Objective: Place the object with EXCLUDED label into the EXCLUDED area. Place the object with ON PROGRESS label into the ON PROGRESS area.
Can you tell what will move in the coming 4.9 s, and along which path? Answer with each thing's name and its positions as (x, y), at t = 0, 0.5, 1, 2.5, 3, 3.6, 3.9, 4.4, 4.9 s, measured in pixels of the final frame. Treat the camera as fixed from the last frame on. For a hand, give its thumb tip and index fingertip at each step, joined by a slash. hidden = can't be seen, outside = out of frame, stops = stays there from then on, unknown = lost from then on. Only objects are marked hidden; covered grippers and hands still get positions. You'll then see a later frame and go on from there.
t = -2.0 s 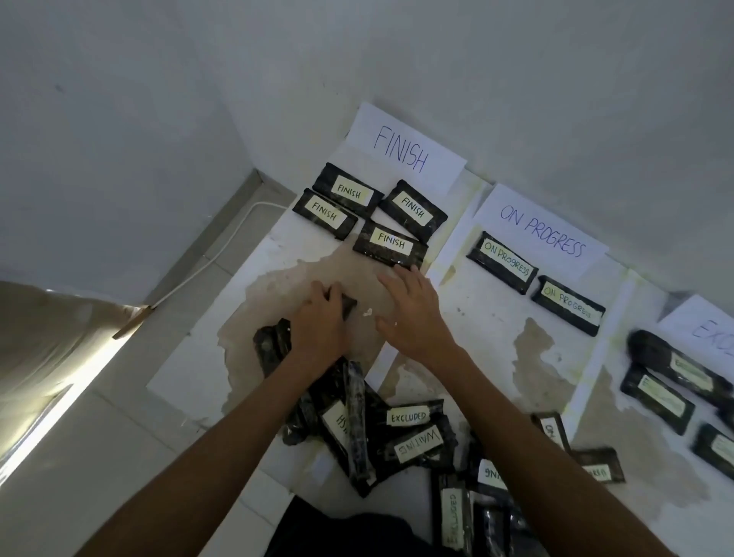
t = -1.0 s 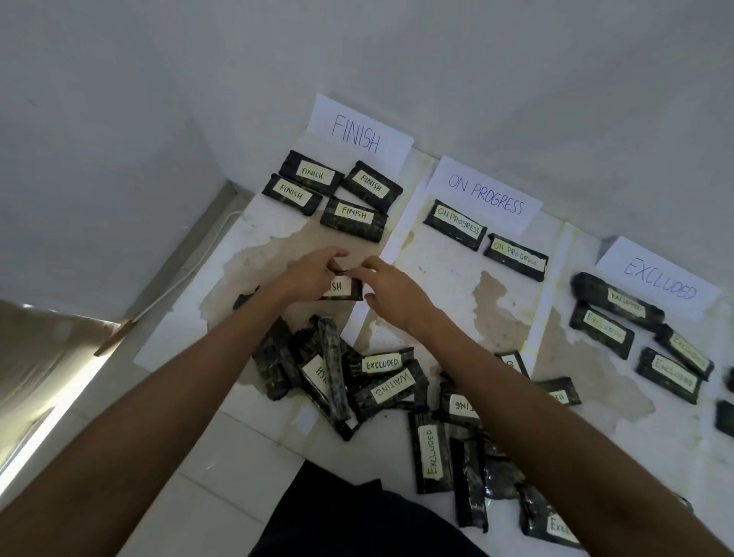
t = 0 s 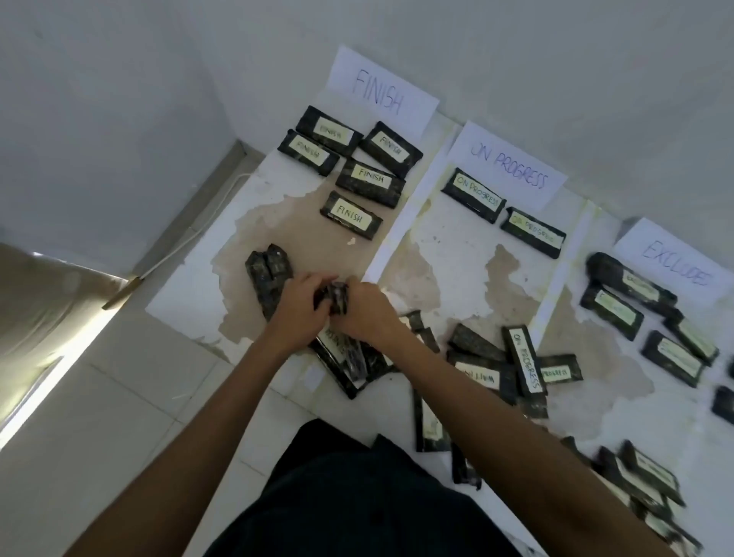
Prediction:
long thin packet labeled EXCLUDED: (346, 327) (421, 300) (524, 351) (605, 345) stops
small black packet labeled ON PROGRESS: (555, 370) (555, 370) hidden (551, 381) (554, 292) (529, 268) stops
black packet labeled ON PROGRESS: (524, 359) (524, 359) (524, 359) (524, 359) (524, 359) (524, 359) (524, 359) (495, 307) (470, 218)
left hand: (325, 300)/(335, 274) (409, 322)/(406, 294) (511, 343)/(527, 339) (531, 382)/(536, 349) (521, 302)/(525, 270) (497, 286)/(510, 251) (493, 328)/(505, 305) (460, 310)/(472, 279) (442, 231)/(447, 191)
right hand: (331, 314)/(347, 295) (436, 290)/(429, 277) (553, 374)/(544, 347) (573, 387)/(557, 365) (566, 315)/(567, 291) (538, 294)/(537, 270) (518, 350)/(516, 328) (493, 319)/(499, 303) (461, 224)/(473, 212)

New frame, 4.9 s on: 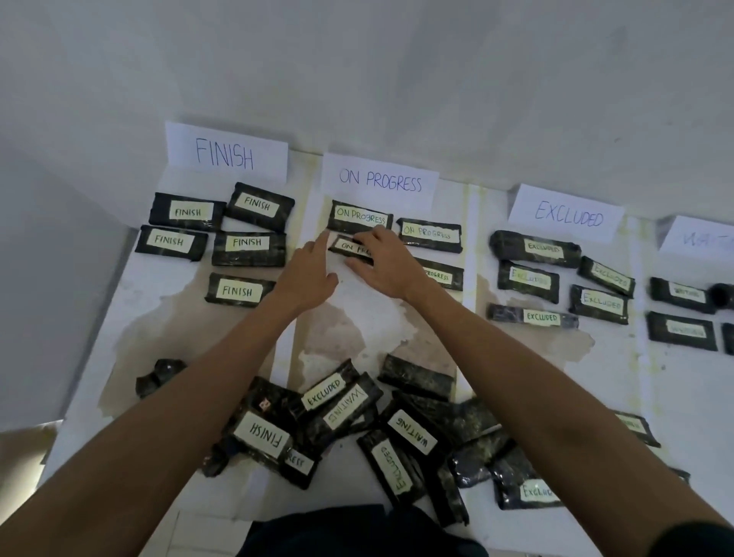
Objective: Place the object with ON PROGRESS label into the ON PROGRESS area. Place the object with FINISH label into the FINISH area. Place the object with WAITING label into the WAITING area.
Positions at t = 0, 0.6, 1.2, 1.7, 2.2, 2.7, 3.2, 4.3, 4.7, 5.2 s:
slim black packet labeled FINISH: (416, 376) (416, 376) (413, 377) (443, 366) (428, 367) (359, 352) (188, 314) (151, 283) stops
large black bundle labeled WAITING: (178, 396) (178, 396) (178, 396) (178, 396) (178, 396) (178, 396) (178, 396) (181, 413) (173, 406) (205, 386)
left hand: (333, 273)/(325, 230) (327, 292)/(328, 250) (368, 370)/(373, 335) (417, 365)/(426, 349) (414, 383)/(411, 339) (349, 366)/(351, 328) (169, 337)/(177, 300) (141, 334)/(138, 299) (130, 403)/(120, 369) (193, 453)/(188, 374)
right hand: (348, 260)/(359, 240) (359, 284)/(358, 260) (407, 388)/(405, 354) (450, 381)/(451, 362) (450, 402)/(453, 358) (396, 359)/(405, 323) (290, 349)/(289, 329) (155, 435)/(181, 370) (136, 416)/(188, 360) (203, 403)/(211, 378)

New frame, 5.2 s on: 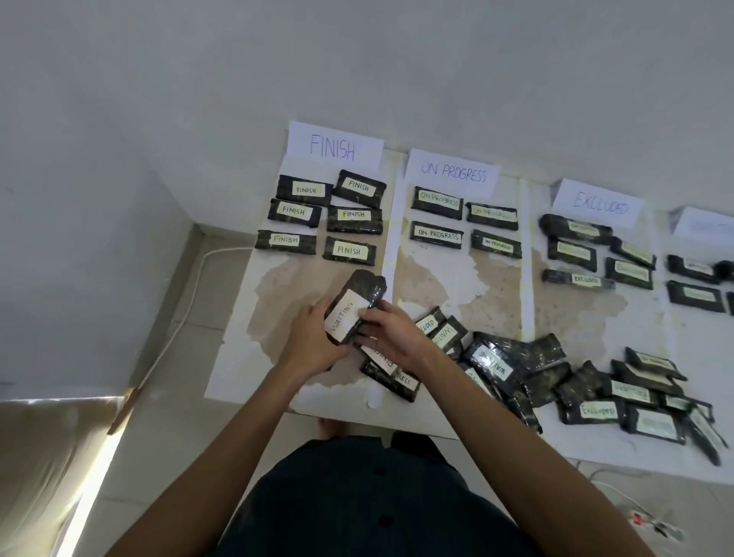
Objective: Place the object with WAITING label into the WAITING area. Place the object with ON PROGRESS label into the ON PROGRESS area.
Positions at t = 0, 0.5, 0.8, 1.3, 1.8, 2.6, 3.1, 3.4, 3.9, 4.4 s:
large black bundle labeled WAITING: (352, 308) (475, 309) (556, 334) (632, 348) (709, 339) outside outside outside stops
black packet labeled ON PROGRESS: (705, 434) (705, 434) (705, 434) (705, 434) (705, 434) (705, 434) (705, 434) (705, 434) (708, 433) (706, 400)
left hand: (351, 352)/(339, 298) (460, 341)/(451, 289) (542, 362)/(538, 315) (629, 376)/(620, 330) (708, 358)/(709, 321) outside outside outside (707, 421)/(704, 397) (676, 388)/(674, 359)
right hand: (357, 316)/(353, 304) (512, 343)/(525, 311) (573, 393)/(583, 363) (656, 407)/(659, 379) (732, 392)/(733, 377) outside outside outside/(732, 394) (712, 451)/(710, 421) (721, 421)/(714, 387)

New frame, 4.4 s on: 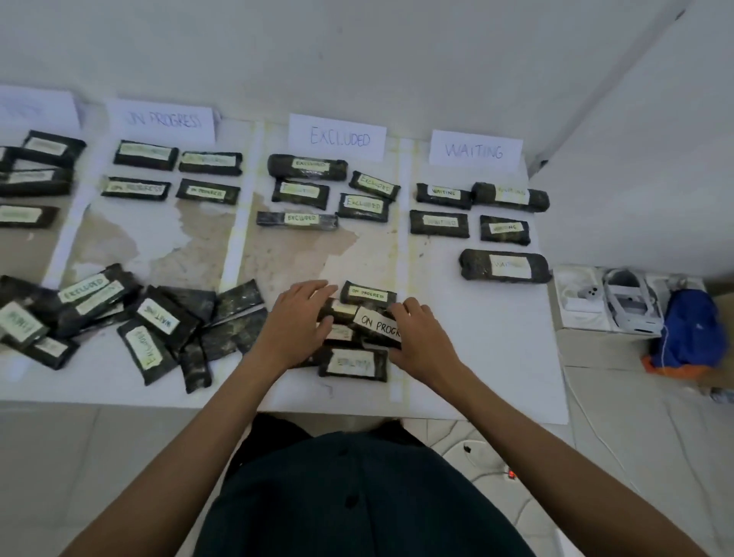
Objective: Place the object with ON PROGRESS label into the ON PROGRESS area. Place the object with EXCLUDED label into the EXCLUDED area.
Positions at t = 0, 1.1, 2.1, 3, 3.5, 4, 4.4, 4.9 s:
black packet labeled ON PROGRESS: (382, 326) (193, 224) stops
wide black packet labeled ON PROGRESS: (189, 302) (189, 302) (170, 265) (127, 212) stops
small black packet labeled EXCLUDED: (86, 286) (86, 286) (86, 286) (86, 286) (86, 286) (89, 286) (92, 280) (198, 243)
left hand: (329, 316)/(334, 285) (136, 266)/(153, 243) (132, 261)/(140, 250) (83, 233)/(85, 210) (80, 257)/(83, 235) (75, 296)/(86, 271) (79, 295)/(83, 271) (179, 259)/(191, 235)
right hand: (394, 347)/(391, 312) (208, 240)/(203, 218) (170, 278)/(167, 264) (124, 227)/(131, 206) (119, 233)/(118, 215) (129, 266)/(127, 253) (167, 274)/(164, 261) (244, 264)/(244, 250)

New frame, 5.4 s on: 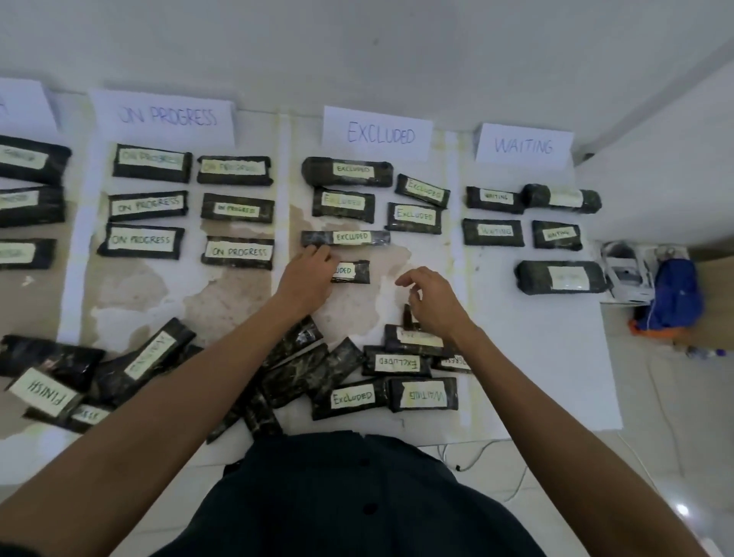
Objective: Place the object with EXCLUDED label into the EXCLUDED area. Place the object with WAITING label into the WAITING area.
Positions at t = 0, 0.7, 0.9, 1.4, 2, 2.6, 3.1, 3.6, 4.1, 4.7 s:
small black packet labeled ON PROGRESS: (415, 318) (430, 316) (428, 316) (418, 310) (310, 292) (237, 289) stops
small black packet labeled WAITING: hidden hidden hidden hidden hidden (163, 345) (168, 328) (252, 311) (420, 297) (478, 266)
left hand: (325, 282)/(333, 258) (353, 319)/(360, 297) (353, 320)/(359, 297) (334, 324)/(342, 304) (271, 330)/(272, 304) (170, 361)/(161, 321) (184, 327)/(165, 306) (247, 309)/(239, 300) (379, 303)/(372, 266) (451, 283)/(451, 256)
right hand: (417, 293)/(400, 285) (428, 333)/(424, 300) (424, 333)/(423, 307) (413, 331)/(418, 303) (311, 315)/(311, 282) (240, 308)/(229, 272) (187, 346)/(193, 311) (259, 340)/(271, 305) (440, 322)/(439, 290) (500, 280)/(491, 259)

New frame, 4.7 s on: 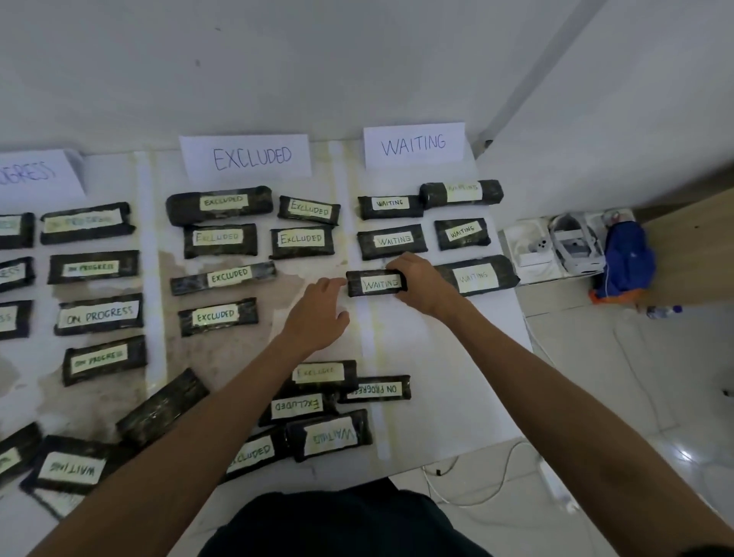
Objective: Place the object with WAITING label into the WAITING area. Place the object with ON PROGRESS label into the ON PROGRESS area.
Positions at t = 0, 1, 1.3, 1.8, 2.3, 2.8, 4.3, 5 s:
small black packet labeled WAITING: (376, 281) (476, 322) stops
narrow black packet labeled ON PROGRESS: (375, 388) (375, 388) (375, 388) (374, 389) (400, 381) (286, 384) outside outside
glossy black packet labeled ON PROGRESS: (163, 408) (163, 408) (163, 408) (163, 408) (163, 408) (163, 408) (145, 412) (59, 420)
left hand: (344, 307)/(343, 277) (412, 340)/(420, 310) (395, 342)/(402, 319) (349, 384)/(354, 360) (342, 375)/(346, 350) (290, 403)/(284, 355) outside (33, 435)/(36, 402)
right hand: (401, 293)/(390, 272) (503, 331)/(492, 310) (496, 343)/(489, 309) (394, 395)/(380, 363) (402, 406)/(411, 390) (283, 431)/(277, 405) (157, 411)/(139, 384) (82, 439)/(62, 405)

